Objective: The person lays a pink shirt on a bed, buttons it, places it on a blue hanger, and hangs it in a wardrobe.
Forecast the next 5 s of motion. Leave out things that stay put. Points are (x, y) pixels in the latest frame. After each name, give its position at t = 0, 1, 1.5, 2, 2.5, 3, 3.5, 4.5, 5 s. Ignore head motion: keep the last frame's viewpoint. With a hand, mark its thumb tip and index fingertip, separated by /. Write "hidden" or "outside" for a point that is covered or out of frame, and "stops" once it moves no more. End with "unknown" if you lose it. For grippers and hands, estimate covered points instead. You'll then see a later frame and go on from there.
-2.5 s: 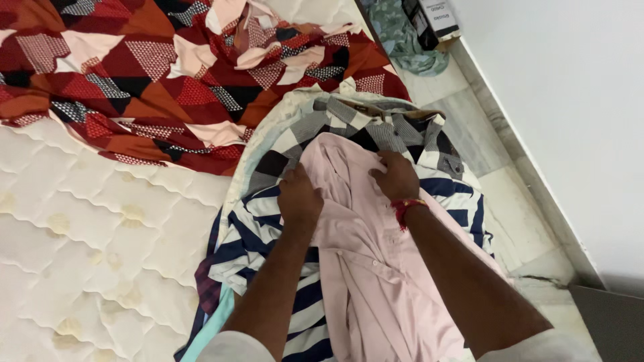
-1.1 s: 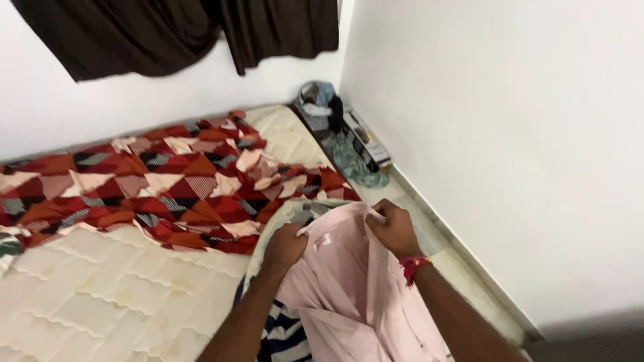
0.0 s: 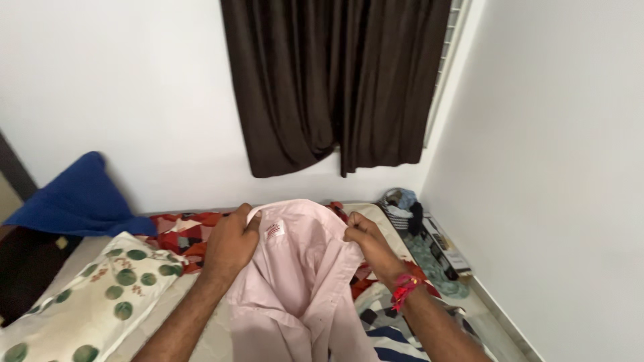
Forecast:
pink button-up shirt: (297, 297) (209, 321) (218, 330) (215, 328) (218, 326) (211, 328) (210, 332) (219, 337) (218, 360)
left hand: (257, 215)/(252, 220) (172, 244)/(177, 245) (161, 294)/(186, 266) (171, 259)/(171, 254) (159, 269)/(165, 241) (152, 245)/(163, 236) (163, 270)/(153, 241) (139, 264)/(151, 258) (144, 302)/(148, 293)
right hand: (348, 236)/(353, 237) (261, 245)/(266, 242) (263, 261)/(260, 233) (257, 251)/(263, 242) (263, 242)/(276, 243) (281, 245)/(284, 240) (275, 249)/(280, 247) (270, 243)/(273, 246) (274, 270)/(303, 275)

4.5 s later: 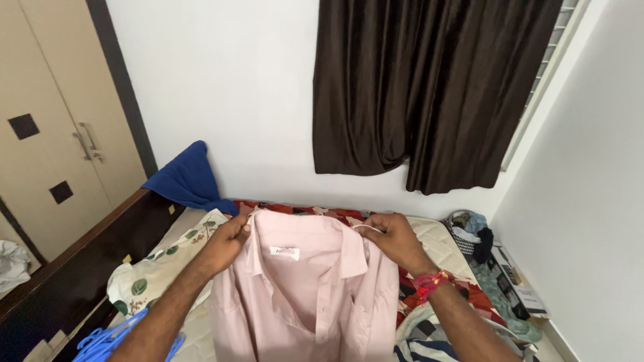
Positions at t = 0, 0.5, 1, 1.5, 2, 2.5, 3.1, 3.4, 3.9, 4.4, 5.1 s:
pink button-up shirt: (307, 302) (303, 321) (291, 329) outside outside outside outside outside outside outside outside
left hand: (252, 227)/(260, 225) (249, 260)/(252, 253) (242, 257)/(246, 251) (227, 319)/(233, 313) (239, 311)/(241, 302) (249, 324)/(253, 317) (265, 311)/(268, 309) (274, 311)/(276, 310) (289, 322)/(290, 322) (294, 332)/(295, 323) (301, 355)/(299, 338)
right hand: (360, 230)/(362, 233) (361, 254)/(386, 265) (366, 278)/(370, 280) (365, 334)/(372, 332) (356, 315)/(363, 322) (351, 332)/(352, 333) (350, 320)/(350, 319) (350, 316)/(351, 316) (352, 322)/(354, 323) (349, 332)/(351, 327) (333, 356)/(334, 341)

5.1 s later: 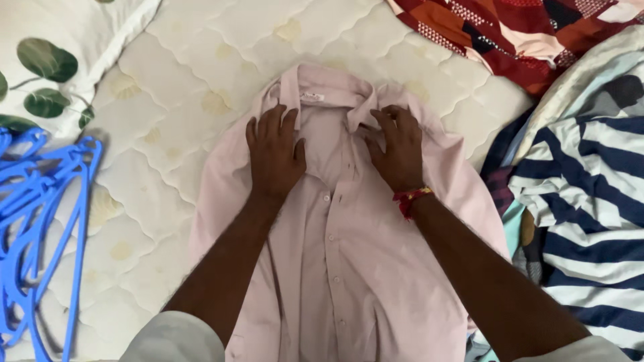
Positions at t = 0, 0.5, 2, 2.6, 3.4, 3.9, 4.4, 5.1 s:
pink button-up shirt: (337, 231) (334, 230) (337, 267) (338, 259) (330, 279) (323, 304) (321, 277) (312, 299)
left hand: (301, 142)/(293, 111) (299, 140)/(290, 111) (323, 298)/(315, 278) (316, 280)/(320, 277) (309, 326)/(306, 319) (307, 283)/(299, 264) (275, 245)/(238, 222) (291, 246)/(269, 228)
right hand: (369, 139)/(374, 112) (353, 142)/(358, 119) (335, 303)/(344, 274) (343, 289)/(341, 283) (332, 348)/(328, 338) (341, 307)/(341, 297) (384, 250)/(389, 232) (329, 253)/(339, 241)

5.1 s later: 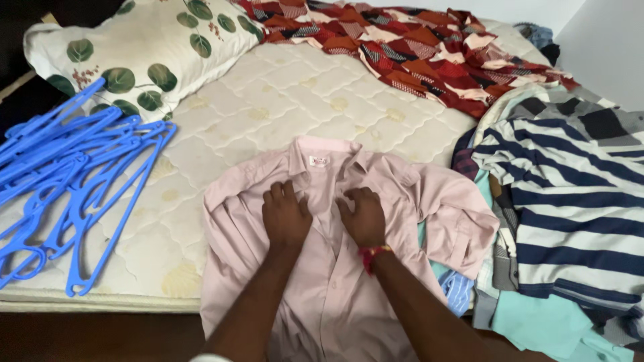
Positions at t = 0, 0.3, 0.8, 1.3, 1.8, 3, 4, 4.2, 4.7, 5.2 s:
left hand: (306, 200)/(289, 183) (307, 179)/(291, 178) (321, 163)/(311, 141) (325, 241)/(324, 239) (330, 258)/(333, 233) (330, 238)/(332, 234) (319, 277)/(319, 268) (318, 283)/(323, 274) (328, 288)/(330, 279) (334, 275)/(332, 271)
right hand: (338, 200)/(346, 194) (327, 184)/(345, 181) (335, 172)/(337, 164) (330, 244)/(340, 242) (339, 260)/(342, 258) (333, 236)/(340, 238) (327, 278)/(339, 278) (327, 282)/(338, 282) (337, 282)/(339, 280) (338, 276)/(336, 274)

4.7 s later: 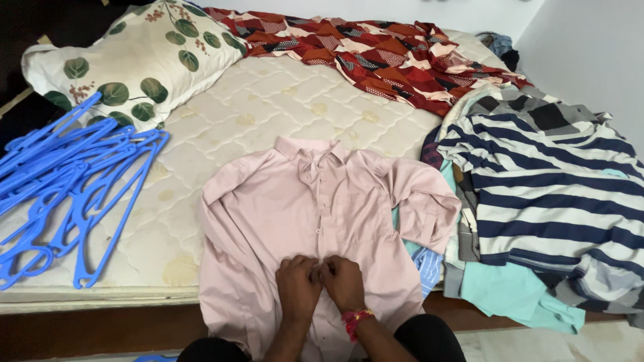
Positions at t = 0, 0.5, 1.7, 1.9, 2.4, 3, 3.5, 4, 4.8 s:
left hand: (315, 269)/(316, 262) (320, 260)/(318, 258) (318, 262)/(316, 259) (317, 263)/(315, 260) (317, 259)/(316, 257) (315, 254)/(315, 256) (313, 262)/(312, 256) (308, 280)/(310, 275) (311, 288)/(311, 280)
right hand: (323, 265)/(325, 264) (324, 262)/(322, 262) (325, 261)/(323, 262) (324, 261)/(325, 261) (323, 261)/(321, 262) (327, 259)/(326, 258) (325, 269)/(331, 264) (315, 292)/(327, 292) (315, 292)/(327, 296)

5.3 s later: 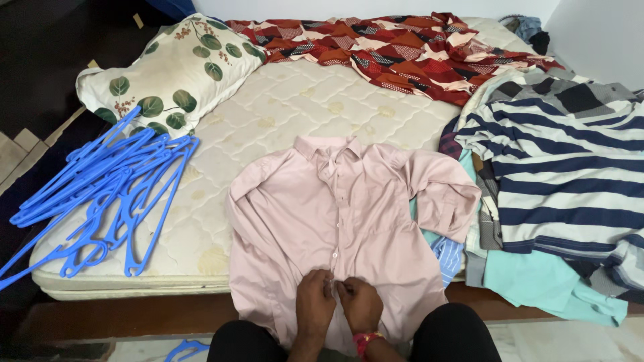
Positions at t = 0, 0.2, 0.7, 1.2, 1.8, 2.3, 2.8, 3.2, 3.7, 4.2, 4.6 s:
left hand: (327, 282)/(329, 277) (328, 283)/(329, 277) (329, 278)/(331, 267) (336, 277)/(332, 272) (336, 277)/(335, 274) (334, 274)/(333, 267) (330, 269)/(331, 267) (327, 267)/(324, 264) (329, 275)/(325, 272) (332, 285)/(323, 276) (341, 296)/(336, 292)
right hand: (337, 283)/(343, 285) (339, 284)/(343, 286) (342, 276)/(346, 281) (339, 280)/(337, 276) (342, 280)/(347, 278) (340, 277)/(339, 277) (344, 270)/(344, 270) (348, 269)/(350, 269) (341, 283)/(347, 279) (339, 303)/(351, 302) (341, 304)/(349, 303)

